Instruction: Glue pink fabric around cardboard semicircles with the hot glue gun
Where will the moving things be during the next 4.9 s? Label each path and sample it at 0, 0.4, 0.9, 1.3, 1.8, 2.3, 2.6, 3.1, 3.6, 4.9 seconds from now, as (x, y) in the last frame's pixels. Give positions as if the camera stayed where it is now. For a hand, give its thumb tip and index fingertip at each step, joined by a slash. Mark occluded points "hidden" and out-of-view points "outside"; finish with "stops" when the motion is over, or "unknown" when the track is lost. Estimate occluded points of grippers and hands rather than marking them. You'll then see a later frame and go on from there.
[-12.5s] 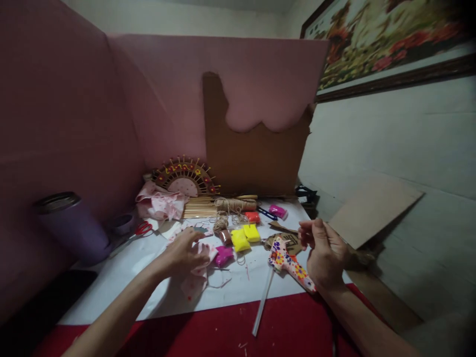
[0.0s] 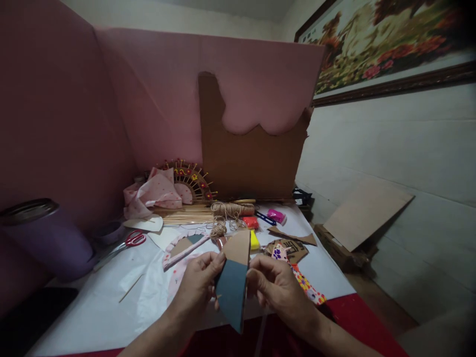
pink floral fabric cutout: (177, 281) (177, 281) (177, 281) (177, 303) (199, 241) (210, 260) (219, 264) (223, 261) (221, 288) (230, 259)
brown and blue cardboard semicircle: (234, 276) (252, 265) (269, 238) (267, 238) (256, 253) (250, 249) (250, 237) (246, 241) (228, 258) (240, 285)
left hand: (229, 253)/(225, 271) (223, 251)/(221, 258) (194, 230)/(188, 239) (202, 271)/(193, 266) (183, 226)/(188, 220) (200, 234)/(205, 229) (203, 238)/(206, 234) (206, 236)/(210, 231) (214, 244)/(218, 223) (236, 267)/(243, 266)
right hand: (247, 266)/(251, 285) (264, 248)/(263, 256) (279, 234)/(276, 234) (275, 237)/(274, 236) (267, 245)/(265, 241) (268, 246)/(278, 236) (263, 247)/(262, 239) (258, 257)/(260, 256) (249, 283)/(234, 254) (250, 267)/(246, 253)

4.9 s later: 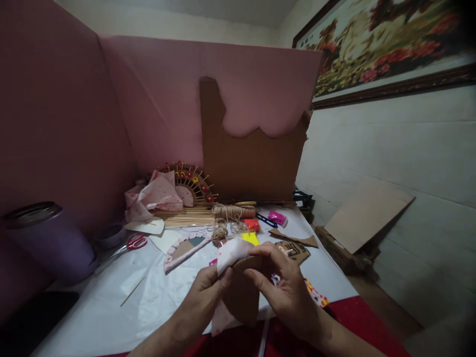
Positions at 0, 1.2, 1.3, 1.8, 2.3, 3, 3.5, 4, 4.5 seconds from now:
pink floral fabric cutout: (233, 261) (220, 274) (219, 277) (220, 266) (217, 271) (220, 269) (215, 262) (217, 262) (237, 264)
brown and blue cardboard semicircle: (242, 288) (226, 256) (223, 257) (221, 252) (216, 255) (216, 254) (211, 248) (214, 249) (240, 278)
left hand: (238, 269)/(245, 268) (220, 248)/(230, 250) (220, 251)/(228, 251) (219, 253)/(226, 248) (211, 250)/(218, 241) (210, 250)/(216, 235) (205, 243)/(212, 230) (209, 246)/(215, 232) (243, 289)/(252, 270)
right hand: (252, 269)/(248, 255) (235, 277)/(237, 285) (236, 275)/(241, 282) (233, 294)/(227, 293) (257, 271)/(253, 275) (254, 272)/(249, 277) (252, 268)/(247, 264) (260, 255)/(254, 255) (245, 279)/(247, 284)

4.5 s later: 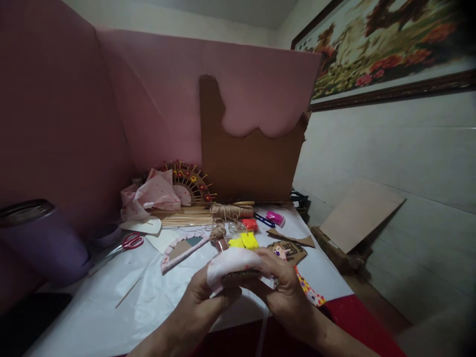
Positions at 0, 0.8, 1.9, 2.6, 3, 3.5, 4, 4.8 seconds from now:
pink floral fabric cutout: (237, 264) (232, 275) (220, 274) (215, 264) (215, 264) (217, 264) (217, 266) (227, 283)
brown and blue cardboard semicircle: (239, 278) (235, 286) (224, 273) (216, 257) (216, 257) (218, 258) (217, 259) (229, 276)
left hand: (243, 288)/(251, 270) (233, 265)/(240, 257) (225, 254)/(226, 249) (214, 251)/(222, 241) (217, 249)/(224, 244) (221, 252)/(225, 246) (220, 252)/(226, 247) (236, 270)/(241, 261)
right hand: (245, 279)/(246, 283) (240, 276)/(240, 281) (246, 273)/(244, 263) (235, 280)/(240, 291) (234, 282)/(238, 297) (234, 279)/(238, 303) (243, 270)/(239, 288) (250, 281)/(237, 270)

